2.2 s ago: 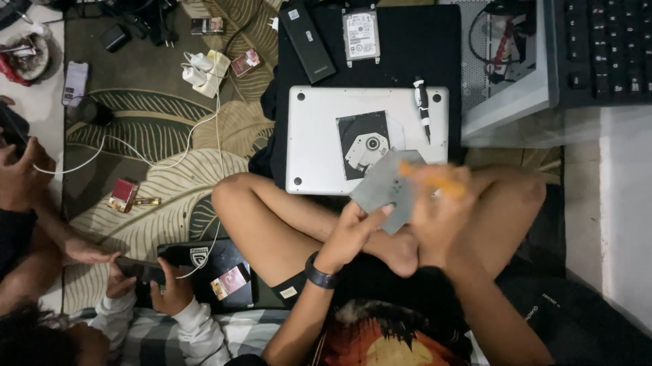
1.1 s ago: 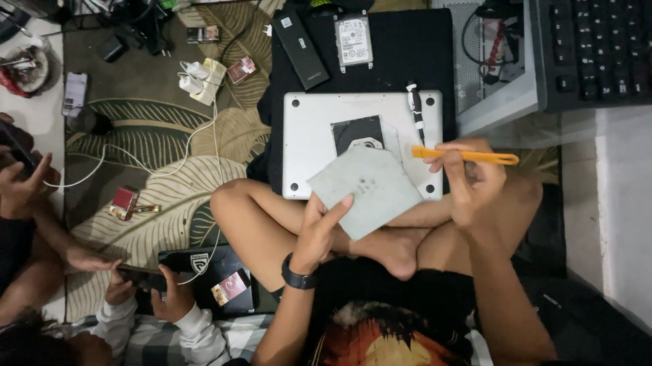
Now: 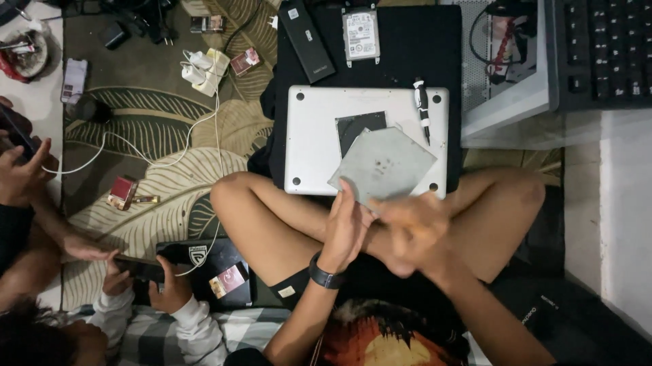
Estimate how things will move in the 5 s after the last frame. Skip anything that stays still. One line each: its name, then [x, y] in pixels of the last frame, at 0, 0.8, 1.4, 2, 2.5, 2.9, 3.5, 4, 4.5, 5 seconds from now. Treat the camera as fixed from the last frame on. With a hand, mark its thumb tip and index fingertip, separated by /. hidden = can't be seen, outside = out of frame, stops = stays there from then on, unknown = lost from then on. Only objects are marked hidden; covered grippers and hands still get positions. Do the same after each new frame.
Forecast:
gray metal drive cover plate: [383, 168] [370, 171] [382, 178] [381, 190] [398, 207] [393, 202] [373, 202] [365, 182] [363, 179] [367, 188]
small orange brush: [399, 211] [432, 193] [428, 194] [427, 181] [459, 187] [465, 189] [435, 197] [418, 228] [395, 248] [439, 198]
left hand: [343, 185]/[366, 169] [370, 206]/[364, 181] [382, 203]/[378, 201] [376, 211]/[374, 213] [373, 213]/[395, 214] [338, 193]/[338, 166] [321, 185]/[368, 175] [313, 171]/[351, 152] [307, 181]/[337, 162] [310, 184]/[355, 161]
right hand: [391, 213]/[381, 214] [423, 186]/[411, 173] [409, 198]/[413, 187] [414, 172]/[406, 177] [482, 185]/[453, 184] [436, 193]/[453, 186] [414, 188]/[409, 184] [402, 225]/[400, 221] [369, 230]/[369, 234] [427, 187]/[411, 184]

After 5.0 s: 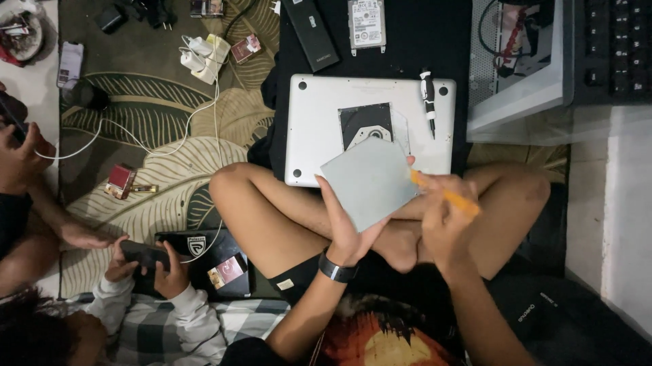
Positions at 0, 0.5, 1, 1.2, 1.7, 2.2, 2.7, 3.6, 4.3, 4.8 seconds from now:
gray metal drive cover plate: [371, 182] [394, 190] [391, 199] [376, 189] [376, 196] [380, 193] [396, 202] [393, 208] [370, 197] [366, 184]
small orange brush: [444, 193] [398, 237] [398, 202] [382, 233] [413, 197] [434, 204] [393, 219] [439, 180] [443, 193] [399, 241]
left hand: [313, 177]/[358, 154] [349, 186]/[364, 171] [356, 185]/[390, 189] [329, 173]/[371, 164] [329, 181]/[370, 169] [332, 182]/[371, 164] [352, 186]/[388, 176] [353, 184]/[376, 177] [317, 183]/[352, 170] [313, 185]/[344, 168]
right hand: [433, 181]/[417, 178] [374, 223]/[370, 222] [379, 185]/[372, 193] [357, 224]/[361, 229] [394, 181]/[386, 192] [419, 192]/[407, 196] [380, 216]/[369, 209] [425, 172]/[415, 177] [428, 183]/[418, 188] [379, 232]/[379, 242]

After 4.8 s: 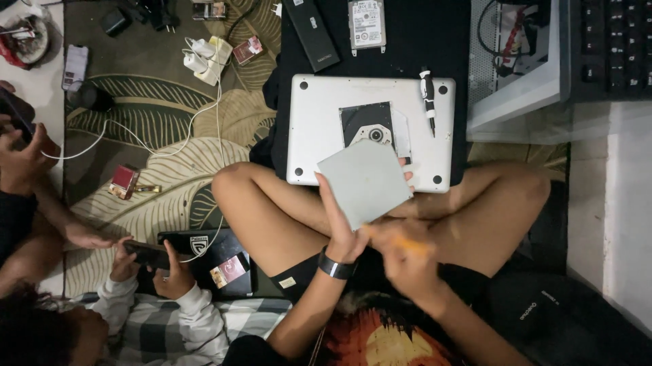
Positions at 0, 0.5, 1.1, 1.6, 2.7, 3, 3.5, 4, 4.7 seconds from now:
gray metal drive cover plate: [365, 183] [378, 216] [377, 192] [392, 189] [413, 2] [431, 15] [438, 25] [431, 31] [431, 31]
small orange brush: [397, 239] [428, 213] [460, 225] [439, 172] [504, 212] [497, 207] [496, 206] [504, 208] [375, 190]
left hand: [312, 184]/[343, 167] [363, 191]/[385, 184] [348, 178]/[352, 171] [360, 193]/[384, 191] [395, 2]/outside [423, 7]/outside [425, 29]/[404, 7] [392, 118]/[390, 91] [361, 178]/[356, 113]
right hand: [377, 230]/[378, 240] [407, 215]/[394, 202] [439, 223]/[420, 225] [426, 163]/[414, 169] [506, 203]/[490, 212] [498, 199]/[481, 208] [497, 198]/[481, 205] [504, 198]/[485, 225] [370, 194]/[363, 170]

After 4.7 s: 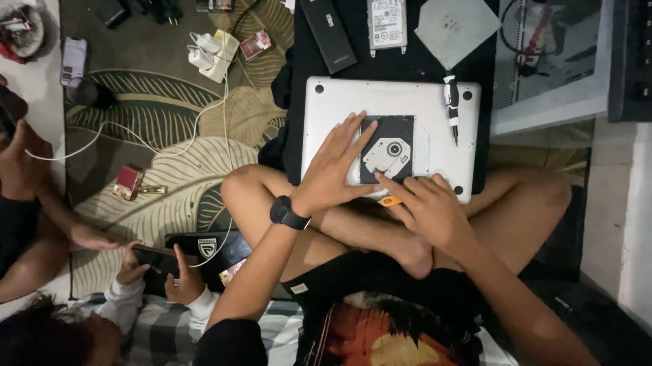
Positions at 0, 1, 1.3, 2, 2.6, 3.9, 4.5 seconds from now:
small orange brush: [393, 200] [405, 187] [395, 193] [401, 192] [406, 190] [403, 113] [449, 163]
left hand: [380, 188]/[377, 121] [380, 192]/[373, 123] [379, 191]/[373, 123] [378, 191]/[372, 120] [379, 191]/[368, 115] [381, 191]/[359, 108] [382, 190]/[367, 113]
right hand: [388, 204]/[382, 180] [402, 190]/[394, 164] [396, 194]/[385, 171] [381, 199]/[379, 165] [396, 194]/[398, 180] [397, 111]/[400, 115] [448, 162]/[439, 164]

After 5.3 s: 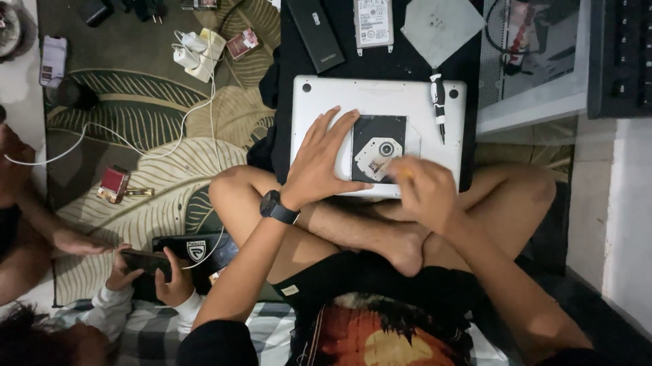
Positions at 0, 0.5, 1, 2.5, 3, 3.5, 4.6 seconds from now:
small orange brush: [399, 173] [397, 135] [364, 146] [373, 174] [370, 154] [371, 112] hidden
right hand: [398, 169]/[393, 171] [397, 131]/[394, 129] [362, 146]/[359, 144] [369, 170]/[364, 174] [363, 151]/[361, 153] [368, 110]/[367, 114] [409, 147]/[409, 148]

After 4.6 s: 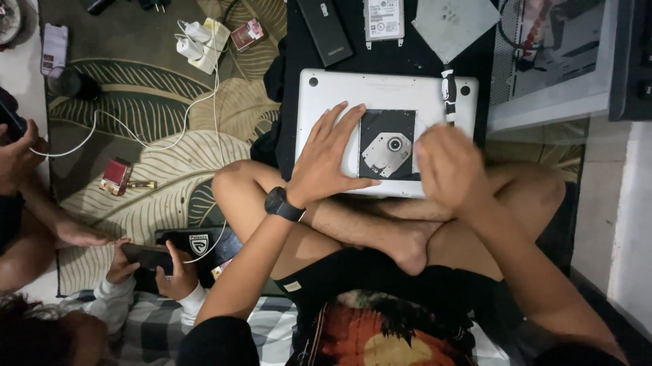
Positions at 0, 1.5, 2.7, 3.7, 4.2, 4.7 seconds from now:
small orange brush: hidden [456, 178] [386, 128] [436, 189] [449, 183] [517, 193]
black and silver optical drive: [392, 144] [391, 144] [392, 145] [397, 144] [404, 156] [415, 166]
left hand: [379, 184]/[364, 108] [379, 190]/[367, 109] [381, 191]/[366, 108] [379, 177]/[371, 115] [387, 196]/[386, 138] [388, 179]/[395, 164]
right hand: [417, 146]/[417, 146] [460, 173]/[448, 171] [376, 132]/[384, 140] [416, 184]/[427, 174] [431, 176]/[427, 168] [512, 183]/[485, 173]

